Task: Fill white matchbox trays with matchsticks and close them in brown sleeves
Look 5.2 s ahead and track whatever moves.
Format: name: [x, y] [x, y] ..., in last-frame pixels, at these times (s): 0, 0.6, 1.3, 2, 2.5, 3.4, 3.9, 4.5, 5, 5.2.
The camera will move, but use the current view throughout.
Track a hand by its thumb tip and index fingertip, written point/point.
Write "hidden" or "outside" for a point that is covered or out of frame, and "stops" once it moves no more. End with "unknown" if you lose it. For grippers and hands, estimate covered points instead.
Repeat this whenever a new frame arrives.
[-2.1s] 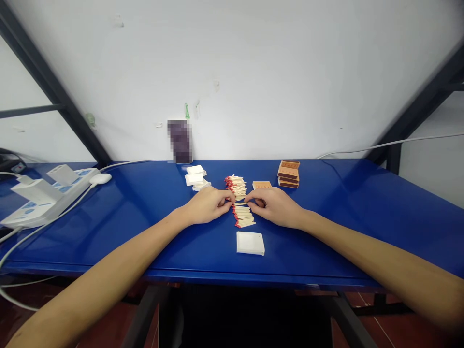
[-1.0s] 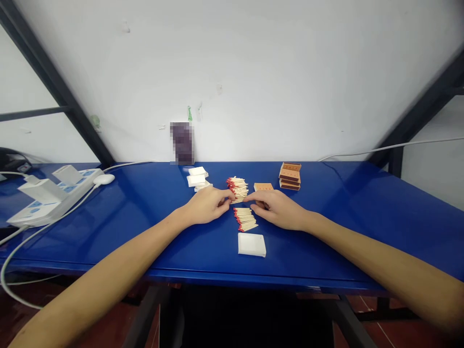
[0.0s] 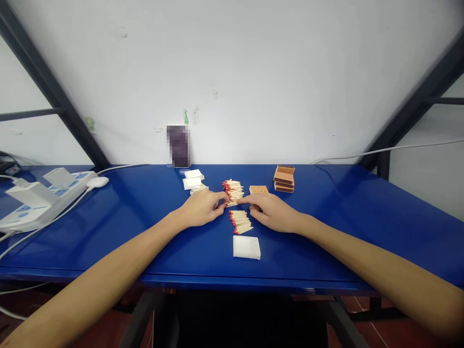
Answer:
right hand: [253, 209]/[235, 203] [253, 209]/[237, 204] [252, 210]/[236, 205] [252, 211]/[234, 206] [252, 210]/[236, 205] [246, 206]/[246, 209] [245, 209]/[240, 210] [247, 209]/[236, 205] stops

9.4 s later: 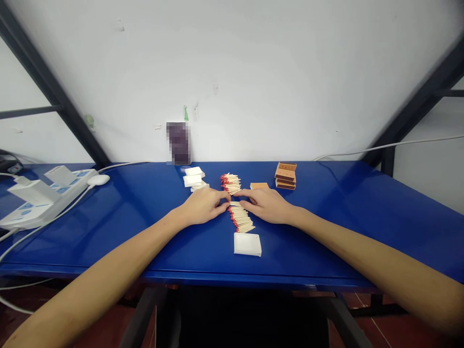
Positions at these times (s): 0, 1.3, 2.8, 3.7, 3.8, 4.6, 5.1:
white matchbox tray: [247, 244] [247, 244] [247, 244] [247, 244] [247, 244] [247, 244] [243, 235]
small bunch of red-tipped matchsticks: [241, 217] [241, 217] [239, 214] [238, 210] [238, 210] [239, 208] [242, 207]
left hand: [227, 204]/[228, 205] [225, 204]/[228, 204] [230, 204]/[230, 206] [238, 220]/[230, 208] [237, 217]/[230, 209] [235, 213]/[236, 204] [243, 242]/[239, 230]
right hand: [242, 202]/[232, 197] [248, 206]/[239, 204] [241, 226]/[235, 206] [241, 215]/[237, 209] [241, 214]/[236, 210] [241, 213]/[238, 211] [244, 210]/[241, 208]

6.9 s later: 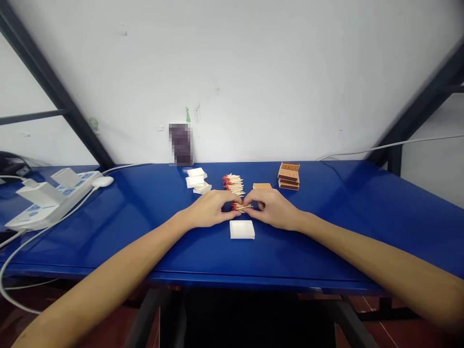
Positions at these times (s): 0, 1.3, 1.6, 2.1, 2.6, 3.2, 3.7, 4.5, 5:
small bunch of red-tipped matchsticks: [241, 207] [240, 207] [240, 207] [239, 207] [240, 207] [241, 207] [240, 206] [242, 221] [241, 226]
left hand: [241, 214]/[243, 209] [235, 210]/[240, 207] [235, 211]/[240, 207] [235, 210]/[240, 207] [235, 210]/[241, 207] [239, 211]/[241, 208] [236, 210]/[241, 208] [239, 226]/[240, 223] [239, 232]/[239, 229]
right hand: [244, 209]/[244, 210] [247, 211]/[248, 211] [246, 209]/[245, 208] [247, 208]/[243, 210] [244, 210]/[241, 210] [245, 210]/[243, 211] [244, 210]/[243, 211] [247, 224]/[247, 224] [248, 230]/[247, 231]

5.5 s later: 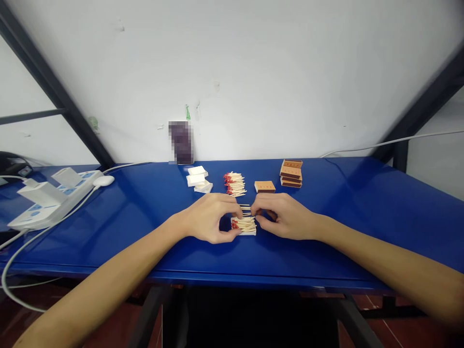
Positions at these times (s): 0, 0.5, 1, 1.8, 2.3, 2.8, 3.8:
left hand: [239, 230]/[240, 224] [242, 233]/[242, 226] [234, 229]/[239, 222] [236, 221]/[230, 222] [240, 218]/[231, 220] [227, 213]/[235, 204] [235, 209]/[238, 207]
right hand: [259, 217]/[256, 221] [254, 219]/[254, 224] [259, 217]/[254, 221] [254, 225]/[252, 226] [255, 223]/[258, 229] [256, 207]/[250, 206] [258, 214]/[246, 208]

